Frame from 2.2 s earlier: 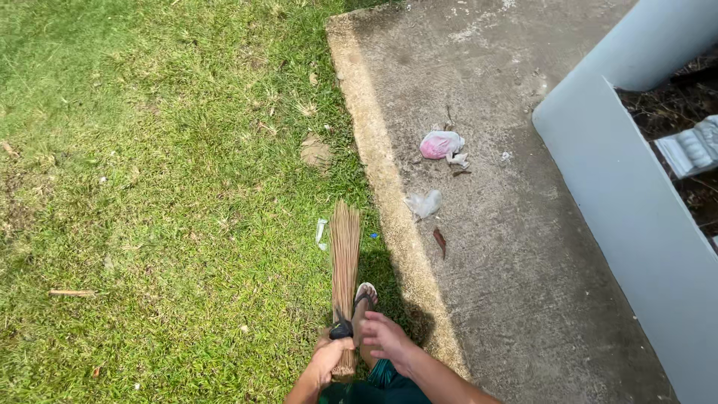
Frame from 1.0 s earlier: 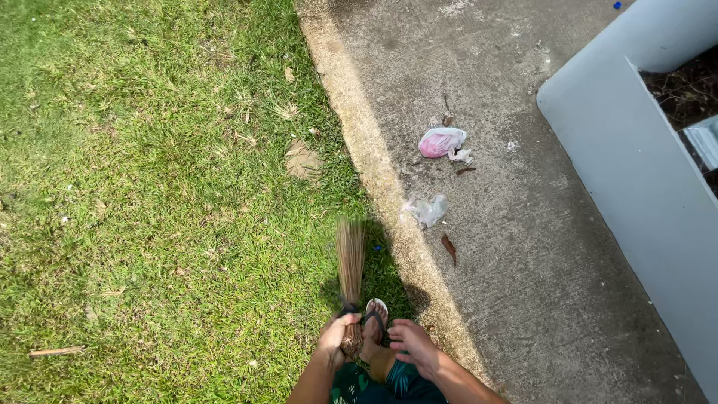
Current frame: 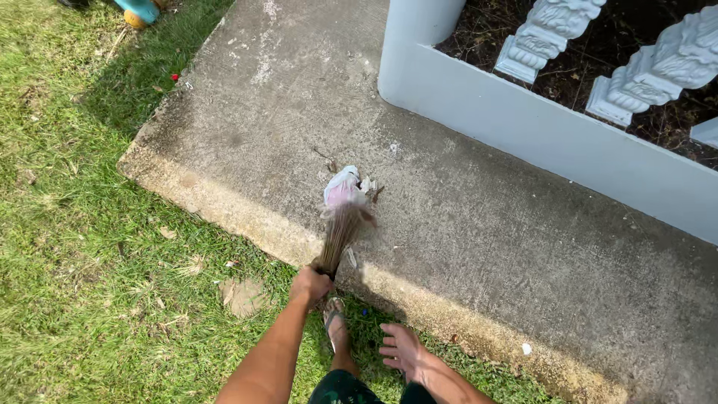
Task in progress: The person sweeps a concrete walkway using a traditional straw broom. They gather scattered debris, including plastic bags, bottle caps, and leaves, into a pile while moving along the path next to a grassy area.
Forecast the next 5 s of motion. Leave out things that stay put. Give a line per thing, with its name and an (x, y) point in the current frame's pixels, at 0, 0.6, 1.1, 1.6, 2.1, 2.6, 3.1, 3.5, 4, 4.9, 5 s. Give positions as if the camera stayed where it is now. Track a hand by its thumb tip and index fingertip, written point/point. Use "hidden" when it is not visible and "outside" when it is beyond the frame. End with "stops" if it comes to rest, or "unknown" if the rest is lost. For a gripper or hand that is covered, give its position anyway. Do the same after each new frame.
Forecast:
straw broom: (337, 241) (328, 307) (354, 255) (341, 255) (369, 305) (288, 251) (308, 283) (272, 306) (287, 276) (305, 300) (329, 277)
pink and white plastic bag: (342, 187) (275, 192) (275, 192) (275, 192) (275, 192) (272, 212) (291, 174) stops
clear plastic bag: (360, 199) (264, 128) (254, 160) stops
long brown leaf: (367, 217) (337, 160) stops
left hand: (327, 285)/(323, 273) (315, 333)/(317, 326) (355, 303)/(340, 282) (328, 278)/(325, 274) (362, 347)/(350, 327) (291, 279)/(282, 270) (300, 309)/(295, 304) (287, 320)/(291, 322) (294, 268)/(300, 269) (317, 285)/(325, 285) (331, 267)/(342, 267)
right hand: (385, 327)/(390, 327) (357, 330)/(363, 332) (364, 303)/(365, 297) (364, 315)/(360, 317) (364, 331)/(361, 334) (343, 328)/(345, 333) (301, 316)/(302, 312) (321, 300)/(320, 304) (363, 262)/(360, 266) (369, 279)/(367, 282) (370, 280)/(370, 279)

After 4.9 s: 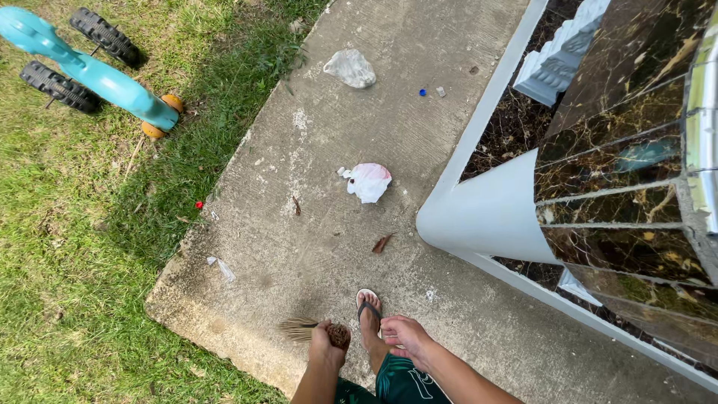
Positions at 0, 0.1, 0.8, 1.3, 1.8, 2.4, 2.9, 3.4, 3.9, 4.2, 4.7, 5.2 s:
straw broom: (314, 331) (340, 309) (378, 338) (386, 261) (389, 272) (317, 281) (252, 340) (305, 221) (189, 244) (276, 222) (199, 246) (262, 233)
pink and white plastic bag: (369, 182) (369, 182) (369, 182) (393, 171) (370, 109) stops
long brown leaf: (381, 244) (381, 244) (381, 244) (436, 205) (430, 125) stops
left hand: (328, 316)/(336, 316) (344, 299)/(355, 299) (365, 370)/(364, 354) (371, 323)/(362, 290) (383, 313)/(376, 292) (338, 325)/(324, 317) (280, 330)/(285, 334) (308, 262)/(295, 250) (211, 272)/(197, 267) (250, 279)/(252, 255) (225, 277)/(204, 273) (243, 302)/(230, 278)
right hand: (384, 324)/(381, 323) (385, 326)/(385, 320) (392, 364)/(401, 350) (389, 362)/(395, 347) (388, 361)/(392, 349) (380, 325)/(378, 314) (378, 298)/(374, 294) (346, 263)/(343, 263) (322, 239)/(320, 243) (321, 236)/(320, 238) (317, 234)/(314, 236) (316, 235)/(314, 238)

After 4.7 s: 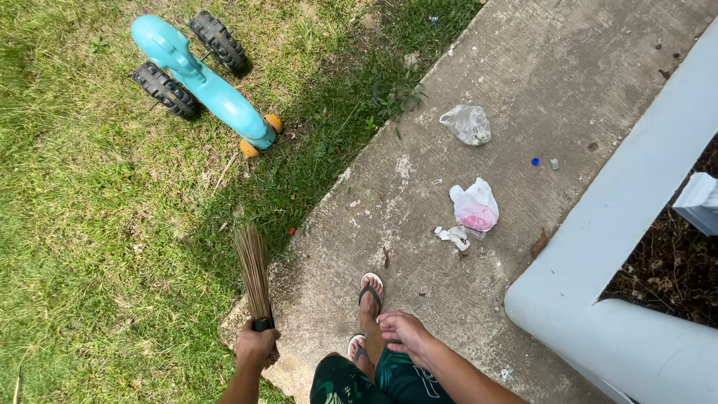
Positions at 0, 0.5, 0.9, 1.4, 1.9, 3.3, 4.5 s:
straw broom: (257, 292) (322, 295) (270, 296) (301, 310) (341, 354) (463, 329) (511, 192)
clear plastic bag: (467, 125) (467, 125) (467, 125) (467, 125) (467, 125) (467, 125) (508, 158)
red bottle cap: (292, 230) (292, 230) (298, 239) (601, 43) stops
left hand: (277, 335)/(256, 320) (293, 374)/(282, 338) (256, 349)/(249, 325) (288, 377)/(276, 349) (336, 386)/(328, 378) (447, 337)/(442, 330) (488, 219)/(483, 199)
right hand: (384, 324)/(379, 320) (383, 325)/(377, 322) (377, 333)/(372, 329) (372, 337)/(366, 330) (386, 384)/(380, 375) (467, 353)/(454, 347) (481, 304)/(471, 301)

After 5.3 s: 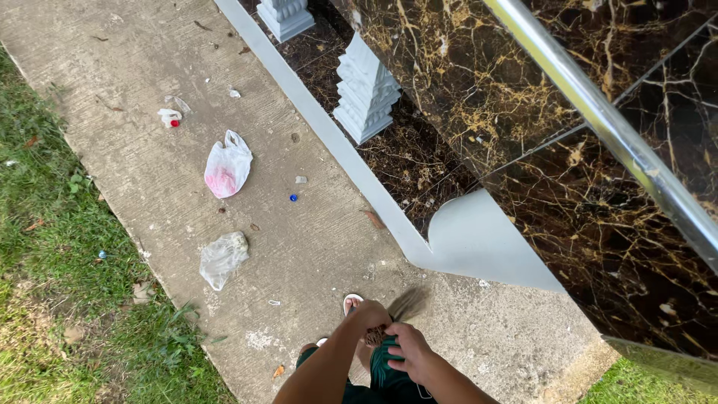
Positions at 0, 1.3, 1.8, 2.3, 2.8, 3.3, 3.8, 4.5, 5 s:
straw broom: (393, 314) (245, 194) (282, 332) outside (252, 335) (203, 197) (204, 288) outside (212, 357)
clear plastic bag: (223, 258) (223, 258) (223, 258) (223, 258) (223, 258) (184, 119) (161, 75) stops
long brown leaf: (374, 219) (257, 155) (239, 136) stops
left hand: (389, 325)/(384, 322) (288, 236)/(266, 236) (308, 326)/(309, 332) (275, 377)/(282, 378) (260, 318)/(267, 315) (231, 225)/(224, 231) (226, 283)/(227, 294) outside outside
right hand: (390, 329)/(390, 333) (356, 264)/(358, 266) (300, 263)/(306, 267) (273, 285)/(281, 288) (265, 245)/(274, 250) (249, 191)/(260, 199) (225, 214)/(236, 221) (230, 308)/(240, 310) (232, 305)/(241, 307)

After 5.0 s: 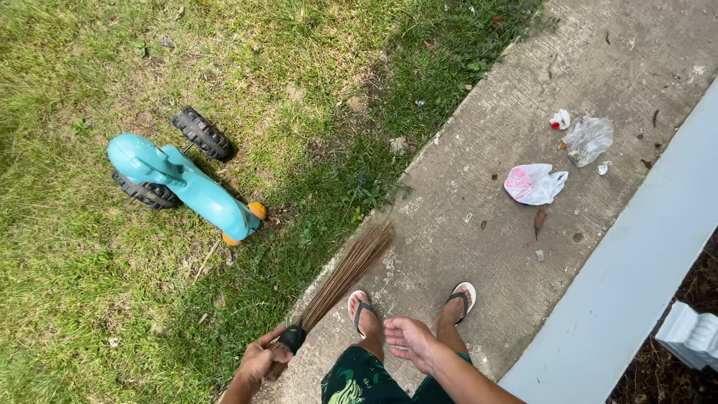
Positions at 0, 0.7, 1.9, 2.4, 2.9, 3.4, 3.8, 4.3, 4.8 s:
straw broom: (325, 297) (405, 275) (549, 245) (475, 201) (442, 206) (500, 161) (503, 237) (546, 132) (490, 209)
pink and white plastic bag: (534, 184) (534, 184) (595, 179) (634, 107) (634, 107) (634, 107) (634, 107) (565, 105) (551, 113)
left hand: (289, 356)/(283, 327) (381, 338)/(368, 315) (527, 292)/(512, 263) (454, 216)/(451, 200) (418, 198)/(423, 192) (478, 183)/(466, 180) (475, 238)/(478, 231) (525, 153)/(523, 143) (476, 208)/(471, 206)
right hand: (391, 324)/(386, 324) (407, 318)/(399, 319) (524, 303)/(507, 303) (505, 275)/(486, 277) (477, 219)/(461, 221) (483, 223)/(468, 223) (489, 237)/(478, 238) (496, 238)/(482, 240) (506, 226)/(490, 228)

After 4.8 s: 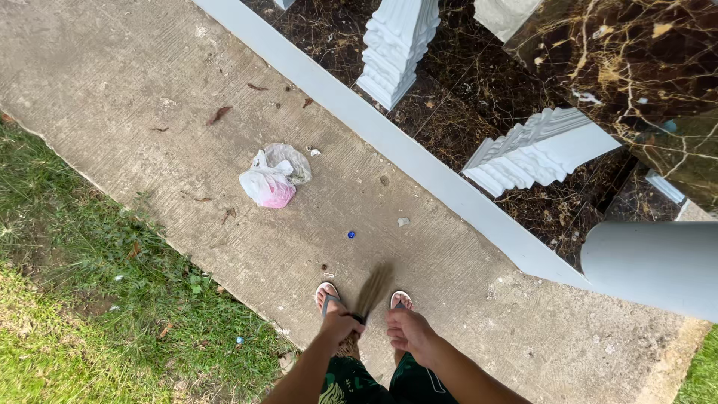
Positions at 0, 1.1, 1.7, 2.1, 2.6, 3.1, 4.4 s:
straw broom: (365, 303) (298, 289) (256, 315) outside (256, 389) outside (161, 316)
left hand: (364, 327)/(359, 321) (303, 303)/(294, 303) (296, 356)/(272, 357) outside outside outside (203, 319)/(205, 330)
right hand: (389, 314)/(387, 318) (364, 308)/(364, 314) (312, 332)/(314, 333) (314, 347)/(319, 346) (313, 348)/(317, 348) (276, 344)/(284, 345) (227, 278)/(236, 283)

